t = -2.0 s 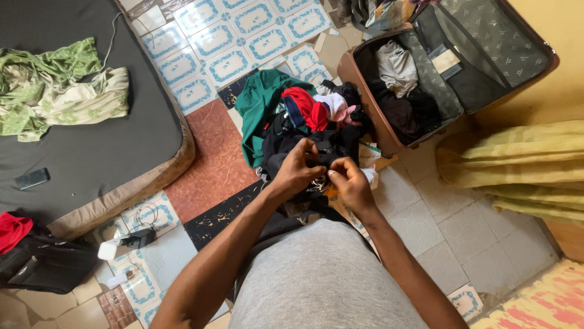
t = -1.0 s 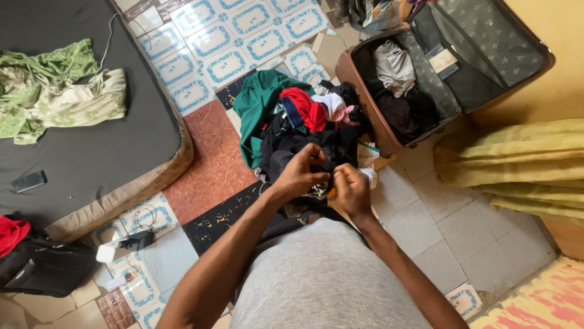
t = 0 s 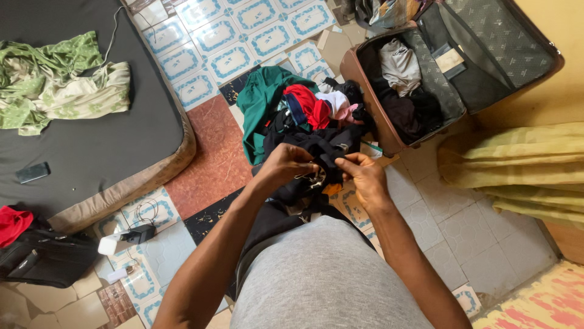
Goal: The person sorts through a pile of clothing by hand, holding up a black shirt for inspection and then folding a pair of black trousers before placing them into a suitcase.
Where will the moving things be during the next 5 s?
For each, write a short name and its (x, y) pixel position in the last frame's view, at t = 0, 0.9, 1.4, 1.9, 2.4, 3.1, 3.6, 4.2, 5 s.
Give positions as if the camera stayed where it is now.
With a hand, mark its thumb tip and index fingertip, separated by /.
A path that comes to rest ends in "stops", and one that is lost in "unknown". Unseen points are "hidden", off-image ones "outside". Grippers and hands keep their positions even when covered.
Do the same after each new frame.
black shirt with gold embroidery: (315, 169) (312, 180) (312, 183) (311, 183) (312, 182) (314, 150) (308, 147) (307, 146) (295, 149)
left hand: (315, 168)/(313, 167) (322, 173)/(319, 172) (320, 173)/(320, 171) (323, 176)/(320, 168) (325, 176)/(332, 161) (331, 173)/(333, 168) (332, 172)/(337, 155) (327, 170)/(332, 157) (337, 181)/(347, 169)
right hand: (339, 162)/(342, 160) (329, 169)/(326, 167) (333, 173)/(324, 168) (330, 174)/(327, 172) (334, 173)/(329, 169) (341, 175)/(337, 169) (344, 172)/(339, 165) (342, 174)/(338, 165) (354, 171)/(344, 168)

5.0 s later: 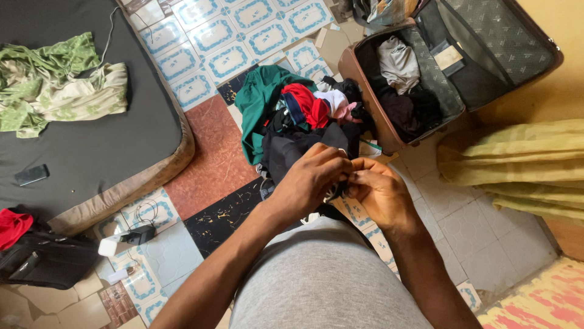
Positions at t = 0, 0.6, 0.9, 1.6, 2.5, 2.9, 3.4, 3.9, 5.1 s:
black shirt with gold embroidery: (299, 148) (300, 144) (300, 146) (301, 146) (299, 148) (311, 154) (322, 155) (310, 165) (313, 143)
left hand: (341, 181)/(352, 168) (339, 180)/(349, 172) (342, 179)/(349, 173) (353, 185)/(356, 175) (347, 181)/(352, 174) (353, 202)/(358, 196) (282, 159)/(278, 163) (289, 130)/(294, 131) (261, 122)/(246, 116)
right hand: (358, 171)/(348, 168) (348, 183)/(348, 171) (347, 184)/(353, 172) (362, 184)/(360, 179) (376, 174)/(363, 177) (337, 159)/(333, 161) (353, 176)/(350, 149) (323, 190)/(333, 164) (377, 130)/(377, 121)

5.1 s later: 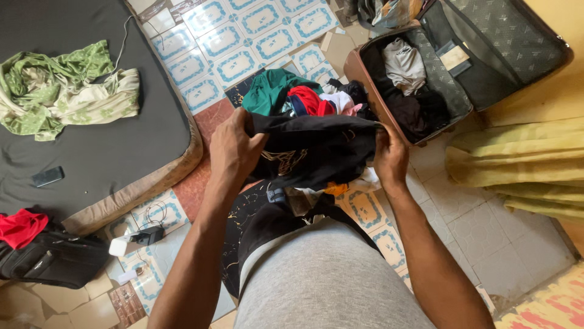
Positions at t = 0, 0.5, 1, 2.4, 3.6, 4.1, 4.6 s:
black shirt with gold embroidery: (315, 148) (323, 143) (339, 132) (378, 199) (371, 212) (369, 195) (397, 160)
left hand: (262, 130)/(248, 126) (231, 111)/(235, 105) (236, 98)/(243, 83) (262, 115)/(256, 99) (265, 89)/(284, 83) (237, 15)/outside outside
right hand: (380, 132)/(379, 122) (424, 113)/(433, 114) (452, 98)/(454, 99) (531, 238)/(538, 235) (529, 258)/(530, 247) (574, 246)/outside outside

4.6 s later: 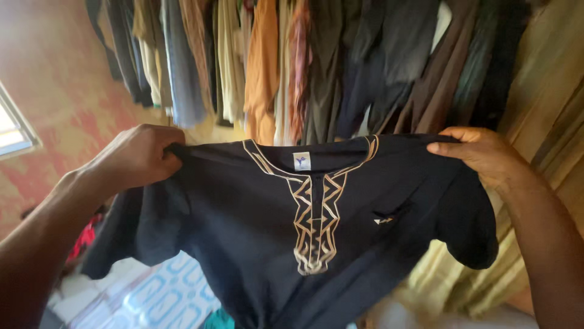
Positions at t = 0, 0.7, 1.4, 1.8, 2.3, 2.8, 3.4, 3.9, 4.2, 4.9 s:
black shirt with gold embroidery: (306, 228) (306, 185) (305, 167) (303, 164) (308, 161) (310, 169) (311, 172) (313, 193) (324, 207) (321, 223)
left hand: (174, 161)/(180, 149) (165, 108)/(164, 104) (153, 93)/(150, 90) (164, 91)/(145, 88) (162, 68)/(144, 65) (167, 77)/(154, 68) (166, 77)/(160, 76) (238, 124)/(235, 102) (319, 134)/(325, 139) (340, 164)/(333, 145)
right hand: (433, 147)/(429, 144) (419, 86)/(423, 84) (423, 59)/(423, 48) (431, 45)/(426, 35) (453, 11)/(441, 21) (441, 58)/(441, 51) (441, 56)/(434, 65) (387, 90)/(382, 101) (330, 126)/(324, 140) (340, 135)/(330, 150)

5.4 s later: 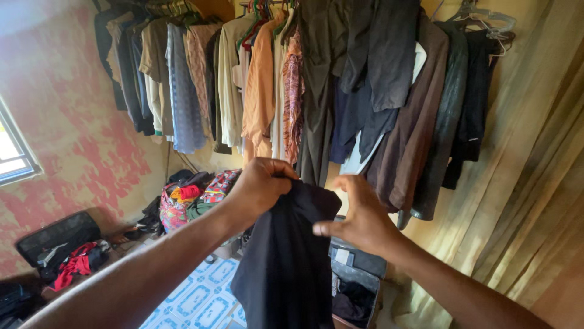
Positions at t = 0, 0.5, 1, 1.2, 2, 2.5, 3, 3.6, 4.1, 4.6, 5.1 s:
black shirt with gold embroidery: (287, 260) (290, 263) (281, 274) (285, 284) outside outside outside outside outside outside outside
left hand: (290, 188)/(299, 186) (263, 183)/(273, 180) (238, 199)/(252, 191) (236, 205)/(250, 196) (214, 328)/(225, 300) outside/(225, 314) outside outside outside outside outside
right hand: (317, 228)/(332, 186) (342, 232)/(342, 200) (336, 229)/(331, 211) (342, 243)/(336, 220) (334, 321)/(328, 293) (326, 322)/(323, 298) outside/(328, 309) outside/(342, 323) outside (327, 316)/(318, 289) outside

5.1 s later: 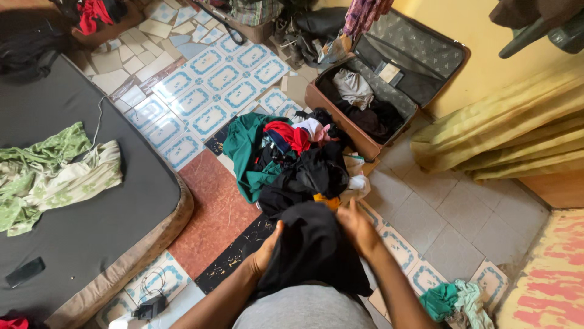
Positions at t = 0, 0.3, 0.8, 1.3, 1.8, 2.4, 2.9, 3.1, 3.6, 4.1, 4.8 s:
black shirt with gold embroidery: (312, 251) (311, 256) (310, 274) (304, 286) (309, 288) (307, 292) (311, 289) (314, 283) (321, 283) (330, 274) (301, 241)
left hand: (278, 218)/(315, 233) (286, 223)/(318, 239) (278, 295)/(277, 284) (266, 286)/(268, 267) (269, 305)/(282, 278) (271, 324)/(267, 293) (262, 291)/(273, 297) (283, 278)/(295, 287) (303, 268)/(318, 280) (290, 282)/(286, 264) (247, 237)/(252, 208)
right hand: (355, 200)/(332, 208) (350, 273)/(339, 256) (349, 283)/(338, 276) (347, 297)/(353, 282) (354, 308)/(352, 276) (356, 313)/(352, 283) (366, 303)/(365, 264) (369, 306)/(368, 264) (373, 309)/(371, 267) (379, 282)/(376, 251) (359, 243)/(352, 213)

